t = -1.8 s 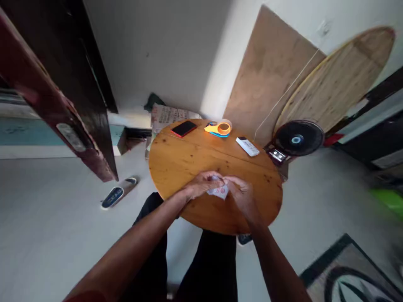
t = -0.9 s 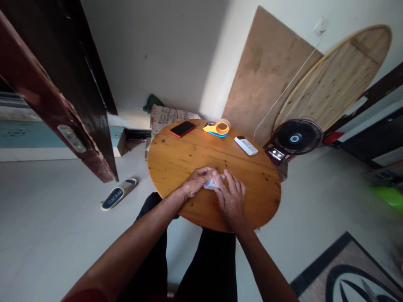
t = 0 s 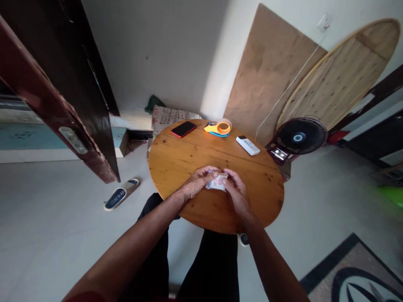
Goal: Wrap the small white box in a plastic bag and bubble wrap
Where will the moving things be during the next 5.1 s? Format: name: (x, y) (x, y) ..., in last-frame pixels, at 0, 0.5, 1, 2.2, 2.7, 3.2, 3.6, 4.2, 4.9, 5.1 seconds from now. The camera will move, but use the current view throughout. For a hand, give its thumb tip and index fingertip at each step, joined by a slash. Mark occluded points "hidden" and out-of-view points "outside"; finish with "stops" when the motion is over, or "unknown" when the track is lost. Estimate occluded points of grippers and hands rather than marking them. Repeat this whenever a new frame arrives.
left hand: (221, 174)/(221, 172) (219, 173)/(220, 172) (222, 177)/(218, 174) (215, 170)/(213, 167) (214, 174)/(213, 167) (215, 174)/(212, 167) (201, 163)/(199, 161) (209, 172)/(208, 168) (212, 173)/(211, 171) (213, 175)/(214, 173)
right hand: (225, 180)/(224, 170) (222, 180)/(222, 173) (221, 181)/(221, 175) (220, 183)/(222, 173) (220, 184)/(222, 172) (223, 185)/(220, 175) (230, 182)/(227, 174) (229, 183)/(224, 176) (224, 185)/(219, 177) (224, 185)/(219, 177)

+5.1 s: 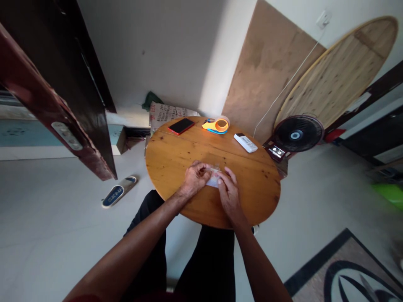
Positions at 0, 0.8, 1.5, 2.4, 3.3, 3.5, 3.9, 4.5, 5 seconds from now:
right hand: (221, 181)/(217, 174) (217, 162)/(215, 164) (216, 170)/(211, 171) (216, 180)/(217, 170) (221, 179)/(220, 169) (219, 179)/(217, 169) (225, 177)/(224, 169) (220, 162)/(219, 163) (221, 165)/(219, 167)

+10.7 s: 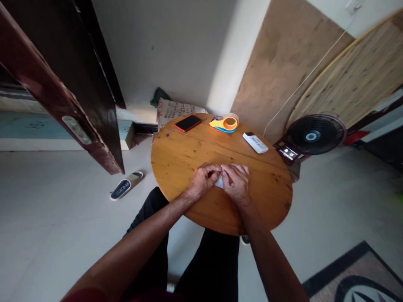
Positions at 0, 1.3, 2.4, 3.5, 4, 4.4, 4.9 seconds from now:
sheet of bubble wrap: (220, 181) (223, 180) (220, 177) (222, 177) (223, 177) (226, 170) (230, 170)
left hand: (219, 172)/(222, 173) (218, 173)/(221, 172) (211, 168)/(211, 165) (222, 183)/(219, 169) (221, 184)/(221, 168) (222, 182)/(220, 164) (227, 189)/(224, 165)
right hand: (225, 172)/(220, 167) (235, 168)/(231, 164) (233, 167)/(233, 161) (230, 167)/(229, 165) (229, 168)/(226, 167) (239, 163)/(236, 162) (246, 163)/(243, 163)

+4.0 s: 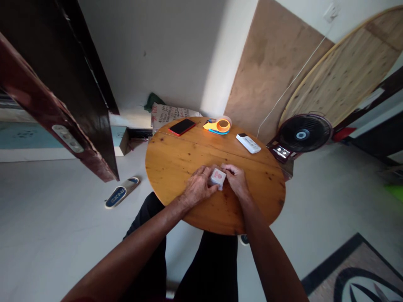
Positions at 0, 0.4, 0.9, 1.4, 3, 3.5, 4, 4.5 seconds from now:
sheet of bubble wrap: (217, 179) (220, 171) (224, 171) (224, 171) (228, 167) (223, 166) (224, 165) (222, 169)
left hand: (216, 185)/(215, 169) (216, 184)/(214, 165) (222, 190)/(218, 167) (219, 187)/(218, 172) (220, 189)/(219, 170) (218, 185)/(216, 172) (207, 172)/(205, 176) (199, 171)/(200, 164)
right hand: (223, 169)/(220, 168) (232, 164)/(229, 163) (238, 163)/(236, 164) (239, 163)/(236, 163) (234, 164)/(232, 158) (236, 164)/(239, 160) (238, 165)/(234, 166) (240, 171)/(238, 170)

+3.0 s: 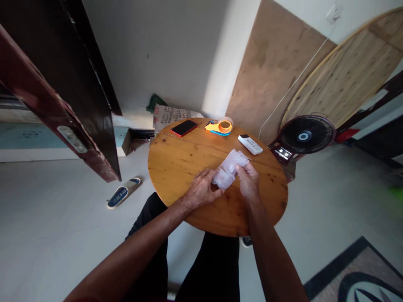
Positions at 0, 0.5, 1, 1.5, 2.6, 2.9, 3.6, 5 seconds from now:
left hand: (222, 190)/(221, 171) (220, 186)/(218, 173) (209, 173)/(207, 177) (201, 172)/(202, 165) (226, 161)/(222, 162) (222, 160)/(220, 154) (218, 153)/(213, 149) (224, 174)/(221, 173)
right hand: (236, 166)/(235, 159) (238, 166)/(241, 161) (240, 166)/(237, 168) (242, 172)/(241, 172) (232, 167)/(229, 159) (237, 164)/(235, 158) (240, 165)/(240, 162) (244, 166)/(237, 170)

